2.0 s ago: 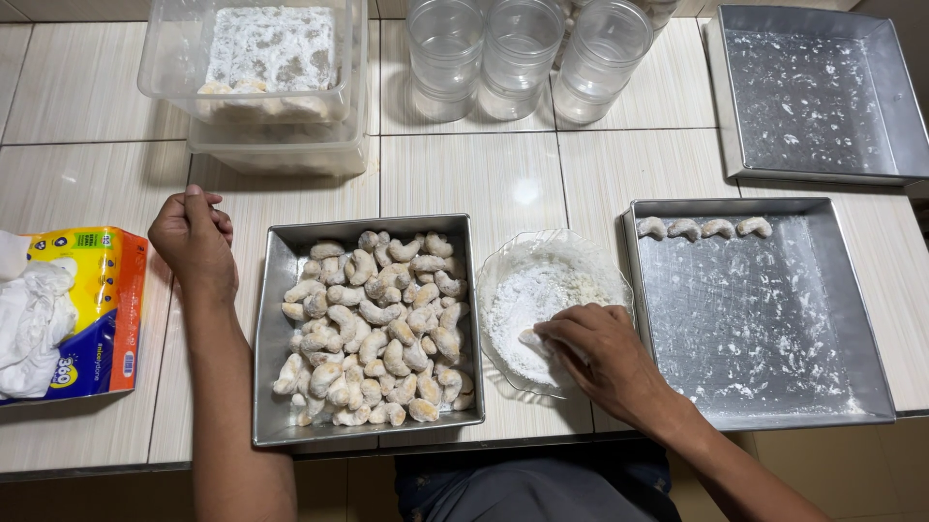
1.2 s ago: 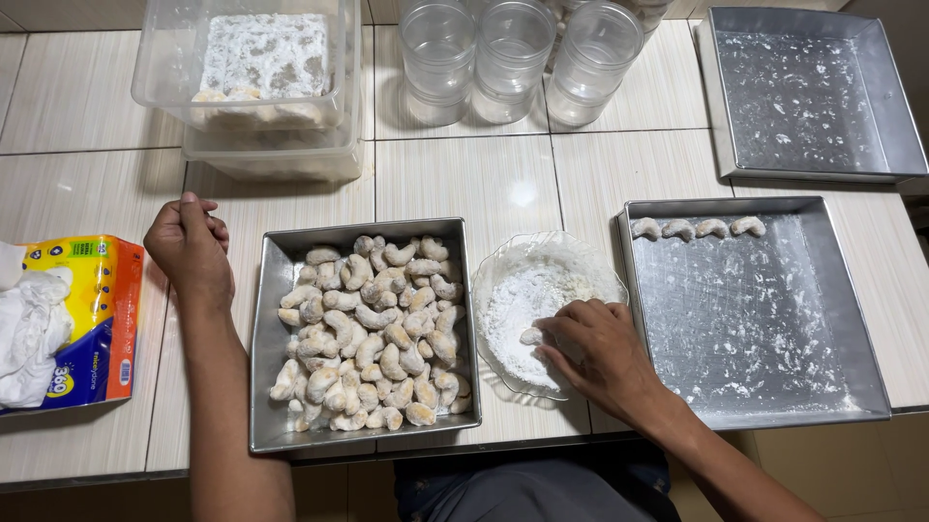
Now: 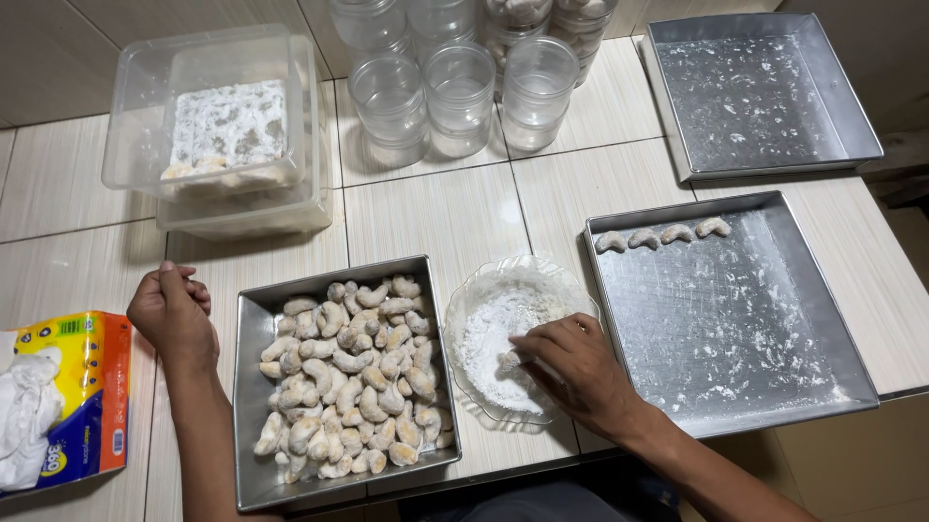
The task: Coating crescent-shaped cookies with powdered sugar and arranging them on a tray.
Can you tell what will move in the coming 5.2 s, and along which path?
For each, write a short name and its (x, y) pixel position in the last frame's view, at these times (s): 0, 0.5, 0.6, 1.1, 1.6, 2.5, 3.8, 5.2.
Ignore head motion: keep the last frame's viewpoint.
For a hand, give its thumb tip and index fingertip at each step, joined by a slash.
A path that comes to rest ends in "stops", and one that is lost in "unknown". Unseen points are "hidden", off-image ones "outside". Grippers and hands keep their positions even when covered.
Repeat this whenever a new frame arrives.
sugar-coated crescent cookie: (511, 360) (517, 356) (518, 354) (717, 237) (748, 217) (753, 218) (744, 227) (744, 227)
right hand: (522, 362)/(512, 343) (526, 361)/(519, 343) (529, 363)/(519, 335) (715, 252)/(726, 228) (753, 222)/(754, 209) (758, 227)/(749, 205) (451, 357)/(435, 346) (495, 329)/(490, 319)

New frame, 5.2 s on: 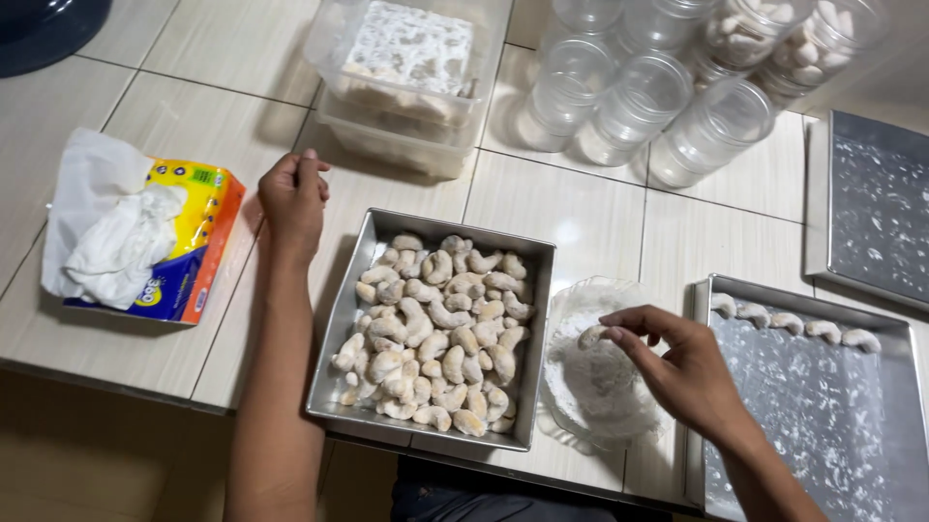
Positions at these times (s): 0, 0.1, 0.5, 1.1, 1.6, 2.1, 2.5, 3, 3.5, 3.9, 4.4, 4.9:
sugar-coated crescent cookie: (594, 335) (593, 348) (595, 373) (600, 337) (594, 358) (597, 370) (598, 382) stops
right hand: (611, 336)/(604, 325) (614, 350)/(605, 340) (613, 384)/(608, 376) (607, 352)/(609, 338) (600, 367)/(596, 365) (600, 374)/(591, 373) (601, 389)/(590, 382) (600, 395)/(590, 381) (622, 397)/(595, 378) (613, 402)/(596, 383) (619, 401)/(600, 380) (611, 395)/(606, 388)

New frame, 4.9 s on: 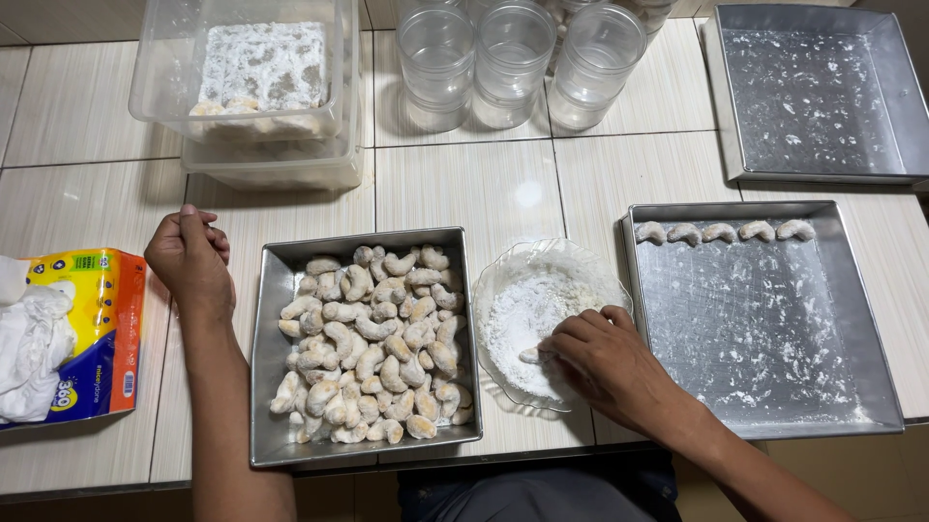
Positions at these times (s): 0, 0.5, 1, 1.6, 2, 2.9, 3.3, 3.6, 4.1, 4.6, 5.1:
right hand: (551, 362)/(547, 356) (536, 350)/(536, 350) (549, 353)/(543, 344) (551, 356)/(545, 350) (549, 358)/(542, 356) (549, 359)/(525, 350) (556, 357)/(526, 346) (559, 350)/(534, 338) (548, 351)/(533, 342) (544, 360)/(530, 347) (552, 359)/(540, 354)

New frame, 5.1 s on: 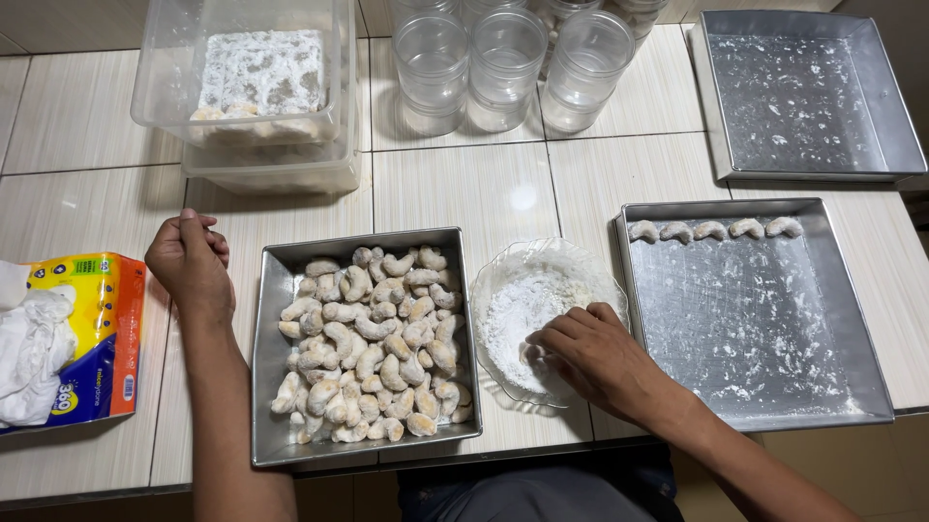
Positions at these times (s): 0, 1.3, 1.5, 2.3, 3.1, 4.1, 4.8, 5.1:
sugar-coated crescent cookie: (533, 351) (534, 345) (538, 333) (544, 326) (665, 242) (644, 247) stops
right hand: (549, 356)/(537, 351) (569, 349)/(528, 338) (563, 342)/(540, 342) (557, 330)/(535, 305) (655, 259)/(672, 237) (653, 252)/(649, 238) (580, 328)/(578, 325) (545, 340)/(549, 344)

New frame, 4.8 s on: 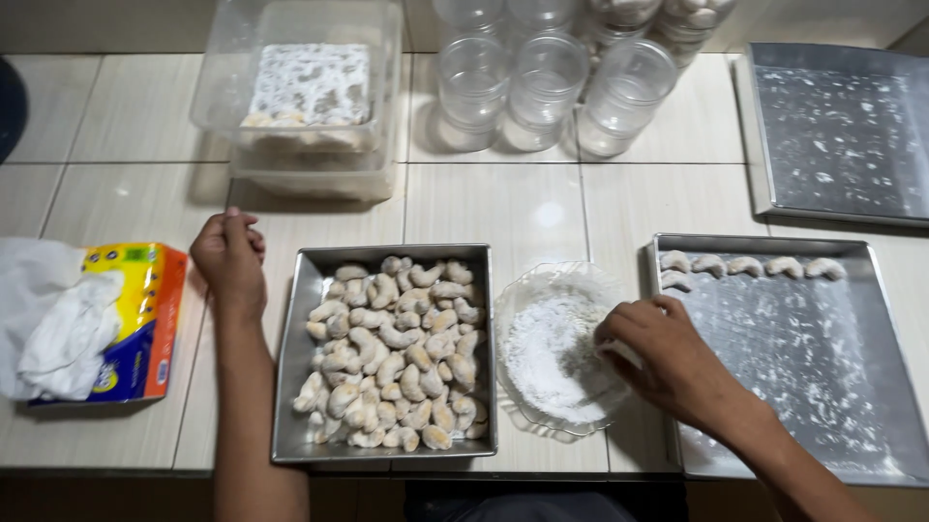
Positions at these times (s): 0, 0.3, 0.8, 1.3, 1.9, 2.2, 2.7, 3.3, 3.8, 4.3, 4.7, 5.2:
sugar-coated crescent cookie: hidden hidden hidden hidden (499, 299) (548, 335) (544, 344) (526, 330) (539, 340) (537, 349) (539, 351) (539, 357)
right hand: (606, 354)/(604, 351) (568, 362)/(573, 367) (504, 334)/(498, 322) (432, 308)/(434, 302) (516, 319)/(507, 305) (575, 354)/(567, 344) (549, 370)/(542, 343) (535, 338)/(526, 331) (544, 350)/(536, 341) (544, 370)/(533, 360) stops

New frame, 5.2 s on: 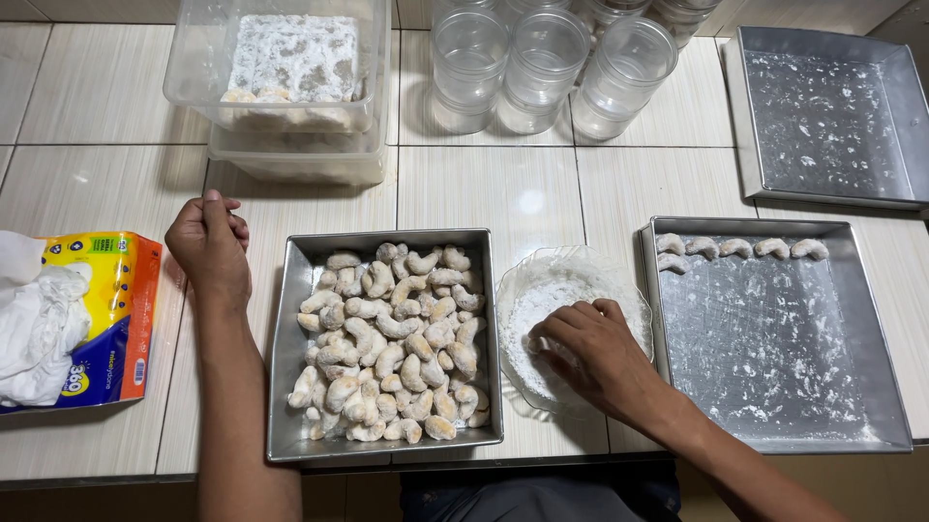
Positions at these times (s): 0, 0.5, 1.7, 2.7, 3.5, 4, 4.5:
sugar-coated crescent cookie: (539, 341) (545, 324) (540, 336) (547, 331) (554, 321) (566, 323) (727, 250)
right hand: (544, 359)/(539, 344) (554, 335)/(543, 325) (542, 354)/(531, 337) (550, 344)/(547, 337) (562, 331)/(550, 299) (572, 334)/(560, 303) (727, 264)/(734, 244)

